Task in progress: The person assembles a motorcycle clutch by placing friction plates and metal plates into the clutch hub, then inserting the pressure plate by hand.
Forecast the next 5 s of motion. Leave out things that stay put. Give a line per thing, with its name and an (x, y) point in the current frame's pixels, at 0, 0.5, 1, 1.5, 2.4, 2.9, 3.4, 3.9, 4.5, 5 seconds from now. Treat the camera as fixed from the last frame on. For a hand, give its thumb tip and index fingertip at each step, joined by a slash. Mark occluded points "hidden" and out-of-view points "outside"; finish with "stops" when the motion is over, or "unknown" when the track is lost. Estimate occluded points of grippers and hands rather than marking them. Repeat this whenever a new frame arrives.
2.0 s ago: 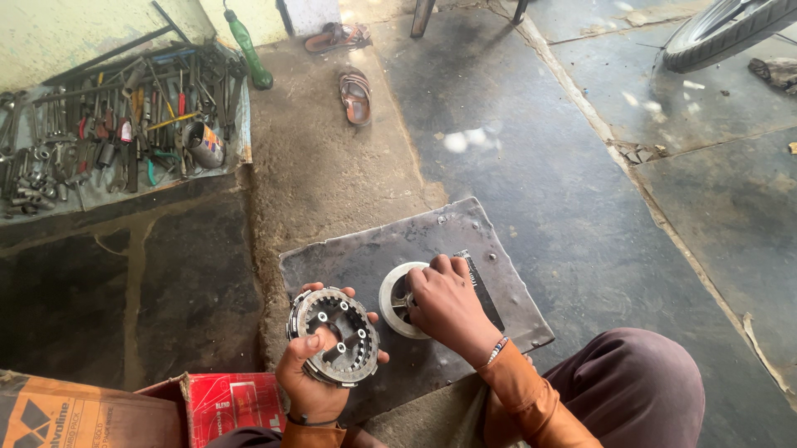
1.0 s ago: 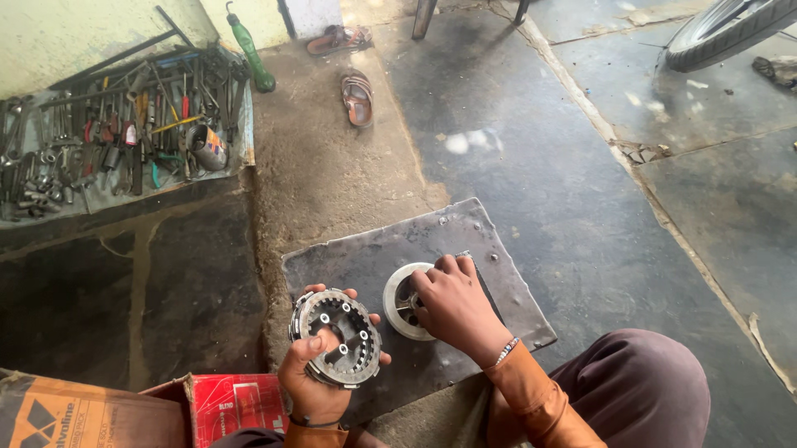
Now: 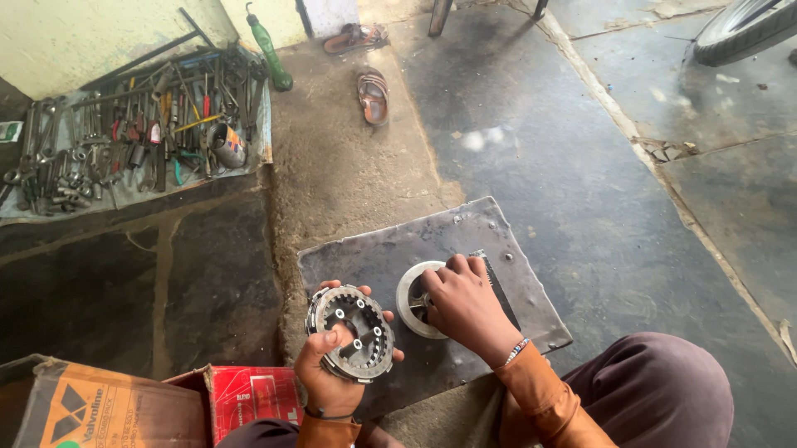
stack of clutch plates on four-post pressure plate: (350, 333) (350, 332) (358, 329) (354, 332) (354, 330) (358, 328) (350, 331) (344, 351) (359, 337) (365, 337)
splined clutch hub with silver flange: (430, 299) (430, 299) (430, 299) (430, 299) (430, 299) (430, 299) (423, 296) (420, 292) (404, 315) (403, 320)
left hand: (328, 333)/(337, 281) (331, 333)/(337, 282) (339, 328)/(346, 277) (334, 331)/(340, 281) (336, 332)/(341, 279) (338, 328)/(344, 276) (327, 335)/(336, 280) (318, 350)/(331, 294) (340, 345)/(351, 281) (364, 340)/(362, 276)
right hand: (437, 302)/(436, 287) (436, 307)/(433, 286) (443, 303)/(440, 283) (437, 305)/(435, 286) (406, 342)/(404, 252) (425, 354)/(403, 263) (424, 347)/(398, 254) (411, 340)/(416, 234) (436, 374)/(415, 233) (434, 372)/(409, 243)

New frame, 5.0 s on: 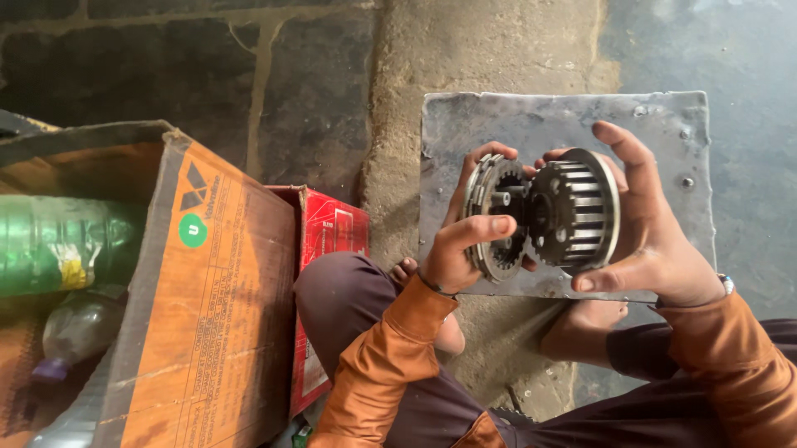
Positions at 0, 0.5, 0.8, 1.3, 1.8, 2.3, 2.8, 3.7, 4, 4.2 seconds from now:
stack of clutch plates on four-post pressure plate: (497, 218) (495, 211) (494, 209) (492, 209) (498, 205) (511, 200) (506, 205) (523, 230) (515, 232) (518, 238)
splined clutch hub with silver flange: (574, 212) (576, 210) (588, 205) (578, 211) (567, 211) (561, 209) (555, 212) (577, 233) (574, 239) (585, 245)
left hand: (501, 221)/(512, 147) (519, 220)/(508, 154) (516, 227)/(506, 143) (503, 211)/(510, 144) (526, 223)/(512, 145) (558, 231)/(519, 145) (551, 231)/(519, 147) (570, 310)/(542, 185) (565, 315)/(540, 186) (558, 322)/(543, 191)
right hand: (573, 282)/(598, 120) (569, 284)/(607, 129) (576, 278)/(622, 127) (534, 265)/(632, 176) (534, 280)/(612, 164) (521, 277)/(586, 175) (525, 285)/(583, 176) (531, 290)/(620, 238) (532, 297)/(615, 250) (535, 285)/(625, 261)

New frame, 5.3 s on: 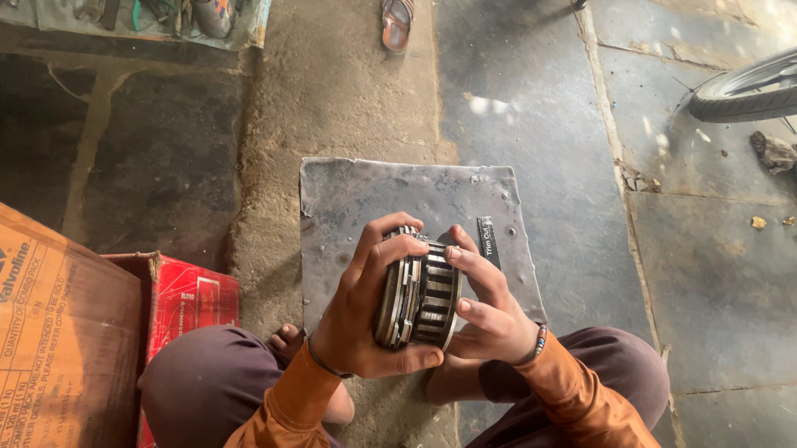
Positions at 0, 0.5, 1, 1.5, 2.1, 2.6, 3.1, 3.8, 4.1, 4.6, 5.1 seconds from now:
stack of clutch plates on four-post pressure plate: (398, 292) (391, 285) (387, 285) (386, 288) (377, 270) (370, 288) (372, 287) (397, 289) (363, 271) (362, 272) (371, 282)
splined clutch hub with silver flange: (437, 296) (424, 286) (422, 284) (418, 286) (405, 277) (405, 287) (403, 285) (423, 283) (441, 273) (459, 264) (442, 273)
left hand: (444, 359)/(419, 253) (433, 339)/(407, 236) (428, 336)/(400, 240) (429, 341)/(400, 244) (406, 310)/(391, 230) (382, 282)/(386, 228) (398, 290)/(382, 230) (436, 327)/(401, 250) (394, 309)/(364, 220) (388, 316)/(365, 219) (394, 324)/(383, 230)
right hand: (419, 343)/(460, 302) (410, 349)/(442, 278) (419, 341)/(440, 263) (413, 344)/(430, 252) (410, 350)/(416, 237) (407, 362)/(411, 231) (407, 328)/(414, 236) (442, 253)/(401, 269) (479, 233)/(420, 239) (509, 236)/(425, 226) (499, 261)/(429, 245)

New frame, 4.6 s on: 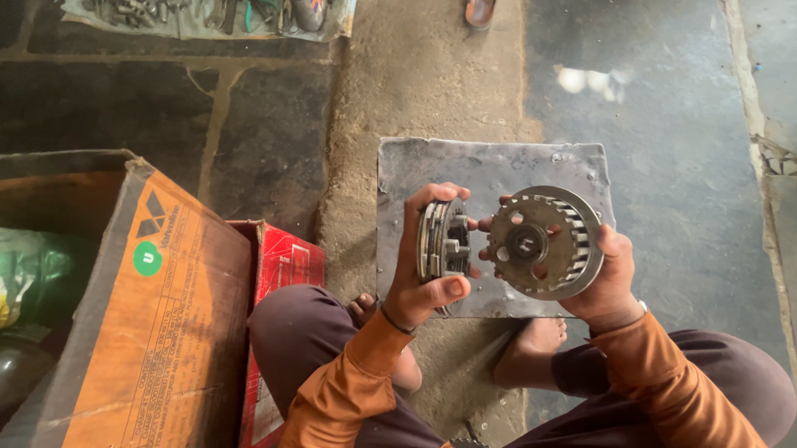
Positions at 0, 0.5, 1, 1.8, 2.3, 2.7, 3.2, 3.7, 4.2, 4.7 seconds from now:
stack of clutch plates on four-post pressure plate: (441, 243) (449, 253) (469, 265) (472, 266) (475, 274) (471, 267) (465, 267) (455, 264) (443, 270) (447, 278)
splined clutch hub with silver flange: (545, 243) (526, 253) (521, 261) (505, 261) (501, 268) (497, 266) (495, 262) (486, 263) (477, 258) (482, 263)
left hand: (464, 285)/(447, 192) (469, 294)/(464, 203) (505, 315)/(484, 223) (515, 328)/(482, 220) (518, 324)/(490, 225) (517, 318)/(485, 222) (511, 323)/(480, 226) (486, 329)/(471, 227) (426, 223)/(463, 209) (431, 226)/(471, 217)
right hand: (606, 214)/(510, 202) (593, 242)/(515, 224) (552, 278)/(503, 207) (516, 303)/(501, 206) (516, 305)/(490, 212) (516, 299)/(491, 211) (502, 308)/(493, 210) (479, 311)/(499, 210) (484, 270)/(502, 218) (468, 336)/(469, 211)

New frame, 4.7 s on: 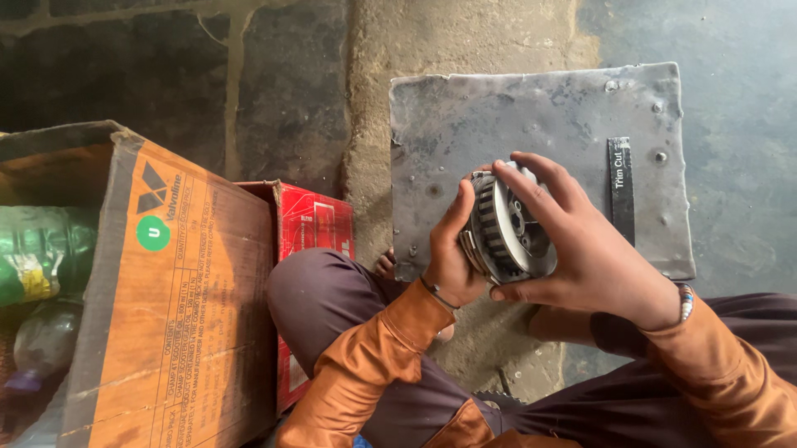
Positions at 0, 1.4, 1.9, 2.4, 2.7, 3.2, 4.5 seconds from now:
left hand: (456, 182)/(503, 168) (481, 202)/(499, 167) (480, 205)/(503, 169) (485, 207)/(503, 168) (483, 209)/(502, 167) (481, 210)/(500, 168) (473, 201)/(517, 178)
right hand: (497, 304)/(498, 163) (500, 327)/(499, 170) (502, 326)/(501, 175) (505, 326)/(503, 180) (501, 323)/(500, 180) (500, 325)/(495, 185) (515, 274)/(550, 133)

